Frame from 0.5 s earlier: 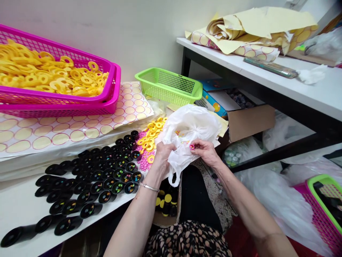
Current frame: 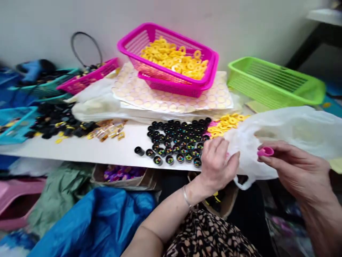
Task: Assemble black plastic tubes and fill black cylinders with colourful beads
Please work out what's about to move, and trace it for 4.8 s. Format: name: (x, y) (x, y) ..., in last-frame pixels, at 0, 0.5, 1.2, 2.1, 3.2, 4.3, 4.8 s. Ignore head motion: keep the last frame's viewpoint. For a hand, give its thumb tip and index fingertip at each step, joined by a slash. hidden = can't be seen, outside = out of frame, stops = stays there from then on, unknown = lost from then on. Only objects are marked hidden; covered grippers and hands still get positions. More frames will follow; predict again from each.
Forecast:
white plastic bag: (283, 139) (283, 139) (283, 139) (283, 139) (269, 142) (275, 142) (266, 145)
small pink scoop: (266, 152) (153, 150) hidden (237, 134) hidden hidden hidden
left hand: (233, 154)/(228, 141) (138, 162)/(129, 156) (143, 156)/(142, 152) (145, 152)/(141, 148) unknown
right hand: (258, 158)/(262, 149) (154, 154)/(151, 154) (137, 154)/(141, 154) (233, 136)/(234, 134) (264, 150)/(256, 151) (270, 147)/(270, 148) (262, 154)/(264, 154)

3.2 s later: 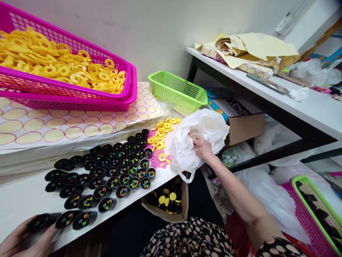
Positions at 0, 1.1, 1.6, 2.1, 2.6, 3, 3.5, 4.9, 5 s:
short black cylinder cup: hidden hidden (42, 232) outside (119, 213) (133, 205) (151, 200) (167, 195) (166, 197)
pinch of colourful beads: hidden hidden hidden hidden (103, 217) (129, 207) (151, 199) (167, 194) (165, 196)
right hand: (196, 145)/(192, 147) (198, 142)/(198, 142) (196, 148)/(197, 148) unknown

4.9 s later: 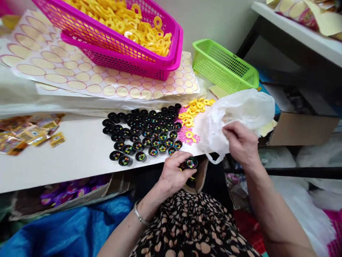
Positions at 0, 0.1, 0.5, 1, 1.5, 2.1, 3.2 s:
short black cylinder cup: (191, 163) (189, 165) (181, 171) (165, 178) (84, 153) (83, 150) hidden
pinch of colourful beads: (191, 163) (189, 164) (179, 170) (166, 177) (84, 152) (82, 150) hidden
left hand: (194, 170)/(194, 159) (193, 170)/(195, 159) (187, 177)/(189, 170) (176, 180)/(174, 170) (97, 152)/(89, 146) (127, 165)/(84, 160) (199, 145)/(193, 134)
right hand: (224, 132)/(220, 133) (207, 150)/(204, 152) (189, 169)/(179, 167) (181, 173)/(172, 169) (189, 166)/(187, 163) (171, 159)/(182, 142) (218, 160)/(226, 148)

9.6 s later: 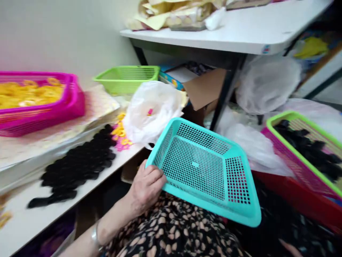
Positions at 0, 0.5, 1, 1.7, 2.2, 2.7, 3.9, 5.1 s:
turquoise plastic basket: (202, 170) (166, 186) (171, 184) (147, 178) (146, 171) stops
handful of black plastic tubes: hidden (223, 163) (154, 179) stops
black plastic tube: hidden hidden hidden hidden hidden (163, 162) (141, 175) (136, 167)
black plastic tube: hidden hidden hidden hidden hidden (129, 187) (127, 177) hidden
left hand: (162, 181)/(167, 182) (123, 199)/(128, 201) (132, 206)/(137, 204) (113, 241)/(111, 230) (137, 200)/(139, 198) (136, 192)/(137, 184) (124, 177)/(125, 172) (91, 188)/(93, 182)

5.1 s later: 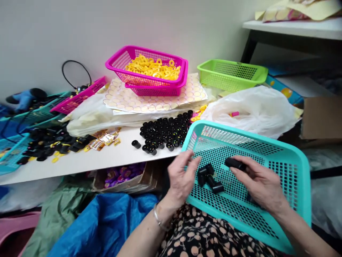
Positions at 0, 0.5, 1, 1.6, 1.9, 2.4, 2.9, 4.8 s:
black plastic tube: (234, 163) (245, 156) (240, 158) (235, 160) (232, 160) (235, 161) (228, 158) (235, 181)
left hand: (198, 160)/(197, 155) (182, 157)/(192, 154) (183, 153)/(189, 147) (178, 148)/(182, 145) (187, 150)/(192, 144) (176, 146)/(180, 143) (172, 146)/(178, 143) (189, 137)/(190, 136)
right hand: (233, 170)/(232, 160) (244, 159)/(246, 151) unknown

